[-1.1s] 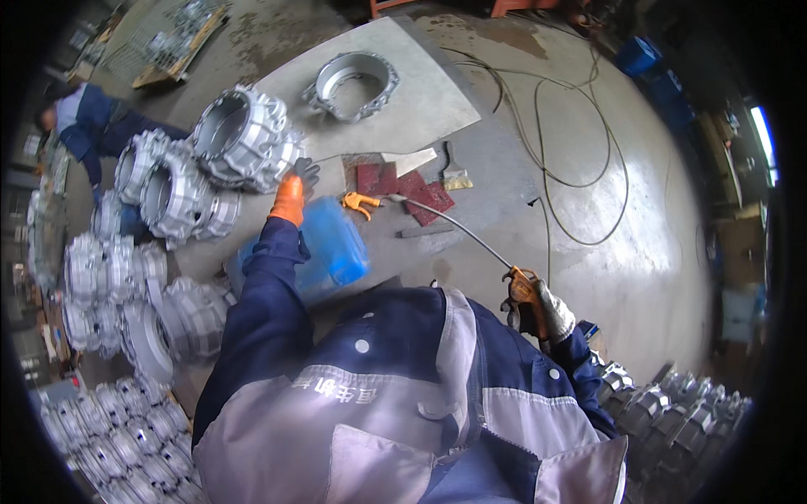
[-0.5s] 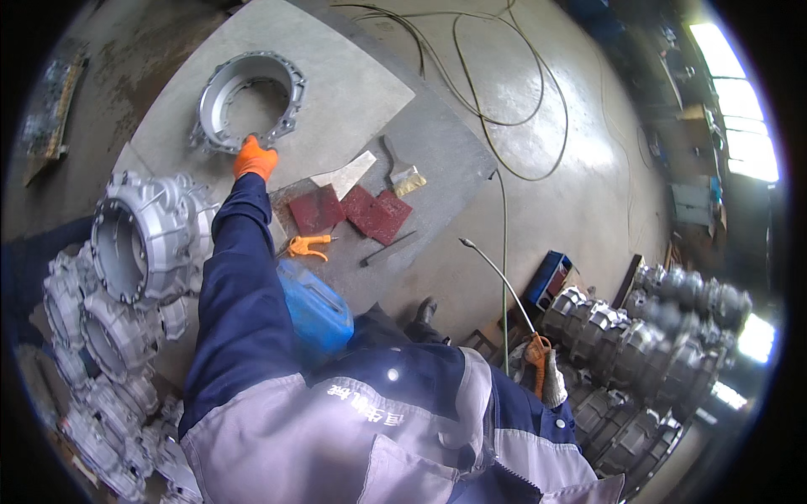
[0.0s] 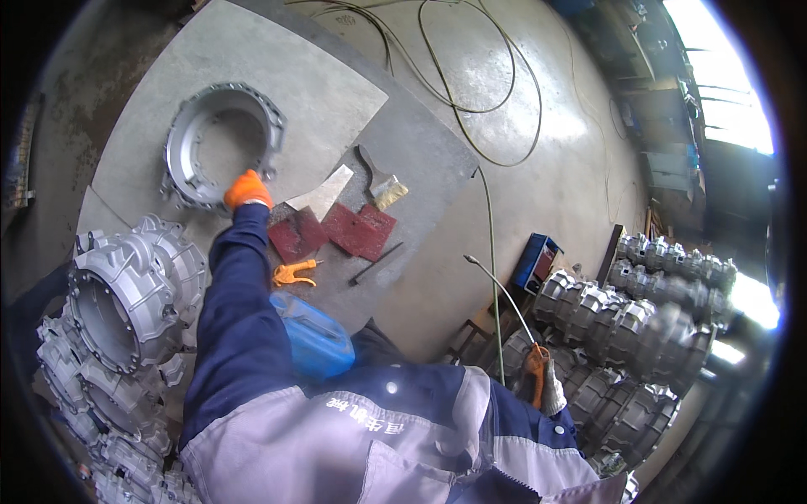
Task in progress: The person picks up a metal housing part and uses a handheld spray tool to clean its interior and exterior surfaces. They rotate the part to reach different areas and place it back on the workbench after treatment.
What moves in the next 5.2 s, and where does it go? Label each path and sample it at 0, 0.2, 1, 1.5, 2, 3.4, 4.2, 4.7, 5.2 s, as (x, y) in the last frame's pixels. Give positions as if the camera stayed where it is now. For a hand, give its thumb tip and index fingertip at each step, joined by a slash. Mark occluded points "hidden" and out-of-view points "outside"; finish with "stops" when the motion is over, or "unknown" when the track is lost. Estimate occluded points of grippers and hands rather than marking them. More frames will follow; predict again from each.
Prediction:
silver metal housing: (223, 146) (246, 175) (296, 491) (325, 449) (335, 432) (316, 419) (319, 426) (311, 413) (303, 407)
orange air blow gun with long nozzle: (537, 359) (529, 354) (419, 204) (412, 259) (439, 289) (408, 278) (405, 266) (396, 278) (381, 276)
left hand: (260, 186)/(251, 180) (289, 210)/(278, 207) (245, 457)/(229, 440) (321, 380)/(313, 381) (352, 409)/(319, 410) (340, 412)/(321, 417) (353, 395)/(326, 394) (339, 393)/(321, 389) (335, 391)/(319, 388)
right hand: (530, 355)/(509, 353) (531, 353)/(510, 348) (430, 207)/(422, 228) (423, 259)/(416, 271) (448, 278)/(421, 286) (417, 276)/(403, 275) (410, 259)/(390, 274) (394, 262)/(393, 281) (380, 262)/(379, 280)

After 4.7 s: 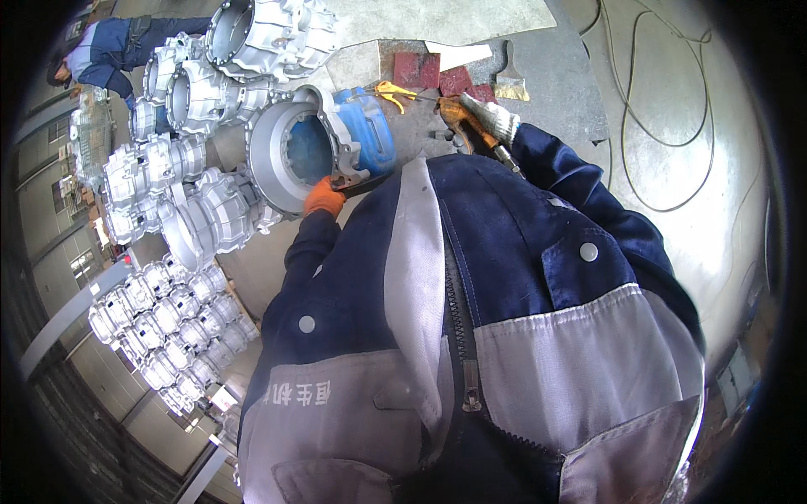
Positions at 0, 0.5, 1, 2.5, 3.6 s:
orange air blow gun with long nozzle: (454, 111) (447, 110) (450, 107) (456, 137) (459, 138)
left hand: (343, 192)/(335, 180) (343, 193)/(335, 182) (341, 194)/(335, 181) (346, 178)/(330, 175) (315, 169)/(303, 163)
right hand: (459, 93)/(451, 115) (453, 96)/(444, 115) (454, 90)/(446, 111) (462, 117)/(449, 138) (468, 151)/(454, 126)

